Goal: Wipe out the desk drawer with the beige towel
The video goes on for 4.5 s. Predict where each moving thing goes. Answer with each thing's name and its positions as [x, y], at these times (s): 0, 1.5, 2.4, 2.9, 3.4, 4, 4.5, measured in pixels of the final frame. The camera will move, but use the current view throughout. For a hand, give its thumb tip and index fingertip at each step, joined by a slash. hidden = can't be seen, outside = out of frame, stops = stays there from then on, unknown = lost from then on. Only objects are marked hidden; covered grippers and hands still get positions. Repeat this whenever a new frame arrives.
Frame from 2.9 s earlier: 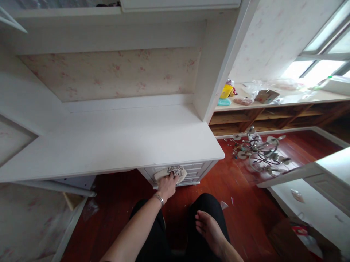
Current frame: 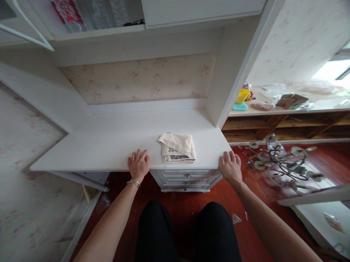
wooden drawer with white front: [187, 174] [187, 174] [187, 174] [187, 174] [187, 173] [192, 191] [192, 194]
right hand: [222, 161]/[222, 158] [223, 158]/[224, 151] [222, 162]/[220, 155] [223, 162]/[222, 158] [222, 161]/[222, 159] [225, 165]/[222, 162] [239, 206]/[238, 212]

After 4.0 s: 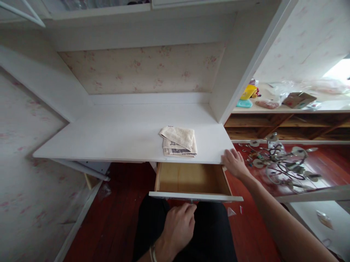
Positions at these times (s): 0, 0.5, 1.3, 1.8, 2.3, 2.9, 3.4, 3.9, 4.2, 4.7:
beige patterned towel: [179, 141] [179, 141] [179, 141] [178, 140] [179, 140] [181, 155] [185, 154] [155, 184] [160, 180] [232, 193]
wooden drawer with white front: [192, 183] [192, 185] [195, 207] stops
left hand: [189, 214]/[196, 205] [158, 198]/[161, 197] [157, 222]/[155, 233] [159, 222]/[159, 231] [159, 221]/[159, 229] [159, 220]/[158, 230] [157, 223]/[156, 234] [165, 196]/[162, 183] [165, 191]/[162, 179] [221, 198]/[225, 187]
right hand: [226, 160]/[223, 157] [237, 199]/[236, 205] [243, 231]/[250, 248] [172, 157]/[173, 143] [184, 150]/[180, 143] [189, 169]/[182, 159] [193, 166]/[185, 153] [166, 218]/[157, 189] [186, 222]/[178, 215] [256, 233]/[250, 227]

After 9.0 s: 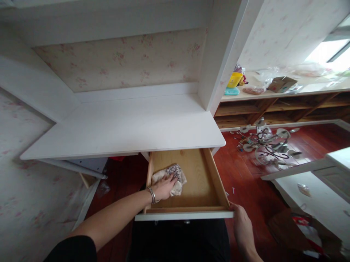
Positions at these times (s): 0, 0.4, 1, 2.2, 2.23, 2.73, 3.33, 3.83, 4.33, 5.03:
beige patterned towel: [170, 177] [169, 157] [192, 157] [183, 195] [181, 195] [169, 177] [169, 156] [191, 156] [193, 170] [196, 195]

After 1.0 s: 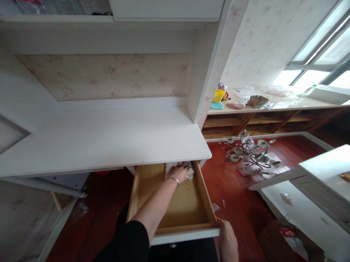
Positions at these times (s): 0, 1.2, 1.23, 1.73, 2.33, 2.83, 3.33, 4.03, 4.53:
beige patterned towel: [180, 170] [170, 214] [167, 214] [156, 193] [157, 169] [180, 169] [181, 184] [183, 213] [180, 210]
left hand: [184, 178]/[189, 168] [161, 229]/[170, 224] [158, 229]/[167, 225] [154, 208]/[164, 194] [161, 176]/[167, 168] [184, 174]/[190, 168] unknown

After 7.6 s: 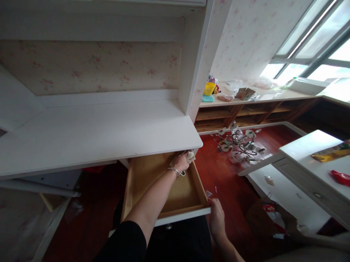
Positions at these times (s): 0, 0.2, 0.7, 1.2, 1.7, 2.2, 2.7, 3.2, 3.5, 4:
beige patterned towel: [185, 159] [187, 163] [197, 193] [180, 203] [147, 211] [132, 201] [133, 183] [138, 172] [135, 171] [138, 166]
left hand: [191, 161]/[192, 154] [191, 172]/[197, 161] [198, 205]/[209, 202] [175, 211]/[179, 211] [141, 223]/[148, 222] [132, 211]/[141, 193] [130, 187]/[137, 175] [143, 174]/[147, 171] [140, 174]/[145, 168] [144, 165]/[147, 163]
right hand: [210, 205]/[206, 205] [209, 204]/[206, 204] [216, 200]/[215, 200] [217, 202]/[213, 203] [216, 204]/[212, 203] [216, 204]/[211, 202] [216, 200]/[209, 203] stops

